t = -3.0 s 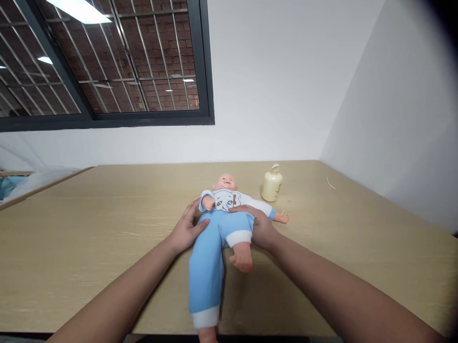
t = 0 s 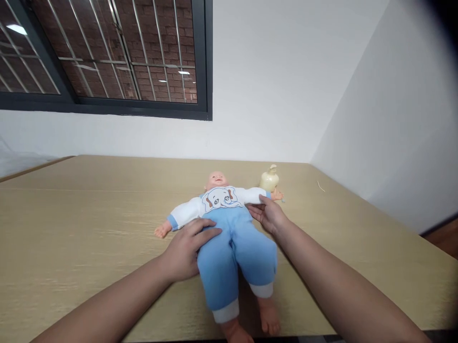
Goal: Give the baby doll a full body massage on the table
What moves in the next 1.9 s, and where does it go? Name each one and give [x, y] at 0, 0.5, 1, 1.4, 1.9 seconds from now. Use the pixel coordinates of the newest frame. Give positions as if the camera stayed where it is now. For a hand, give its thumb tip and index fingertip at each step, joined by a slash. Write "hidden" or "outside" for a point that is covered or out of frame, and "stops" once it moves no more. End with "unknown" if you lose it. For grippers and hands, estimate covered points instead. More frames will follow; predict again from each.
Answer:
right hand: [258, 197]/[255, 196] [239, 214]/[243, 191] [251, 201]/[245, 192] [271, 188]/[257, 191] [240, 214]/[238, 194]

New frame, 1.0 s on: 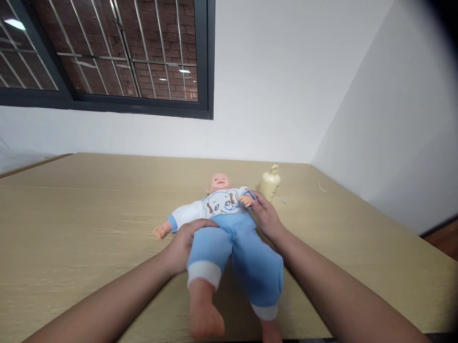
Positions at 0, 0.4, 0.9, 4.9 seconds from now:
right hand: [253, 201]/[247, 192] [273, 188]/[258, 191] [242, 214]/[240, 194] [250, 202]/[256, 189]

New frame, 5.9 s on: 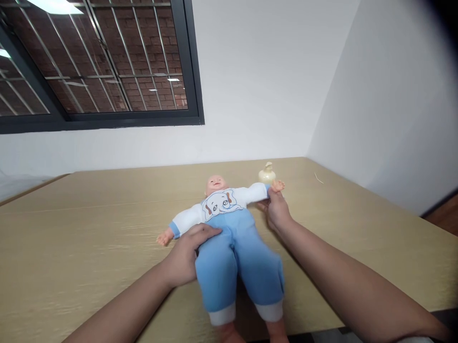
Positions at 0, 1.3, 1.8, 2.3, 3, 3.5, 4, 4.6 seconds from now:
baby doll in blue and white clothes: [227, 220] [225, 219] [224, 217] [219, 218] [193, 227] [201, 239] [200, 231] [212, 229]
left hand: [216, 259]/[224, 233] [213, 253]/[220, 231] [202, 245]/[214, 226] [199, 221]/[199, 218] unknown

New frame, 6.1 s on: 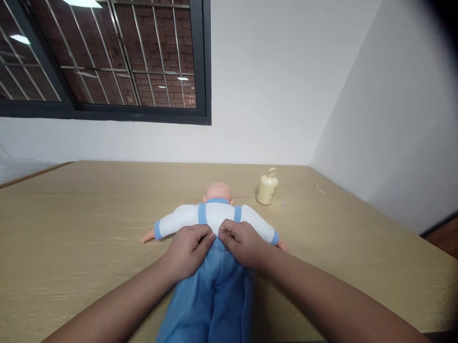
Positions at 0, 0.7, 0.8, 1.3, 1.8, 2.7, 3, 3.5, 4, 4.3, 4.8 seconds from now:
left hand: [214, 235]/[206, 248] [217, 233]/[214, 245] [219, 229]/[210, 246] [217, 227]/[220, 224] [221, 230]/[218, 238] [223, 230]/[224, 228] [222, 230]/[222, 214] [225, 227]/[225, 223] [225, 229]/[225, 218] [225, 228]/[224, 219] [226, 228]/[225, 215]
right hand: [223, 235]/[225, 242] [226, 232]/[226, 240] [227, 231]/[226, 239] [226, 231]/[221, 226] [229, 228]/[229, 236] [227, 227]/[226, 229] [228, 228]/[225, 212] [228, 226]/[226, 222] [227, 227]/[224, 217] [226, 226]/[225, 218] [225, 226]/[224, 214]

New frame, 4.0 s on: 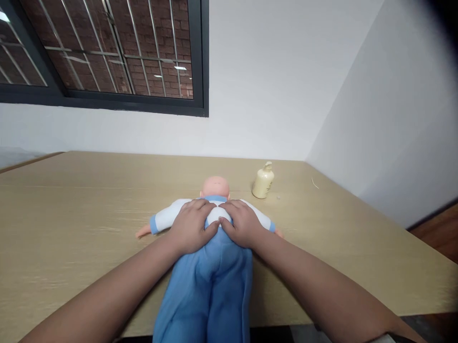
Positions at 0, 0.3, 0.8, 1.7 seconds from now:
left hand: [219, 221]/[219, 210] [219, 220]/[218, 211] [221, 220]/[220, 208] [198, 207]/[191, 215]
right hand: [221, 219]/[218, 209] [220, 218]/[220, 210] [220, 218]/[218, 207] [225, 222]/[226, 202]

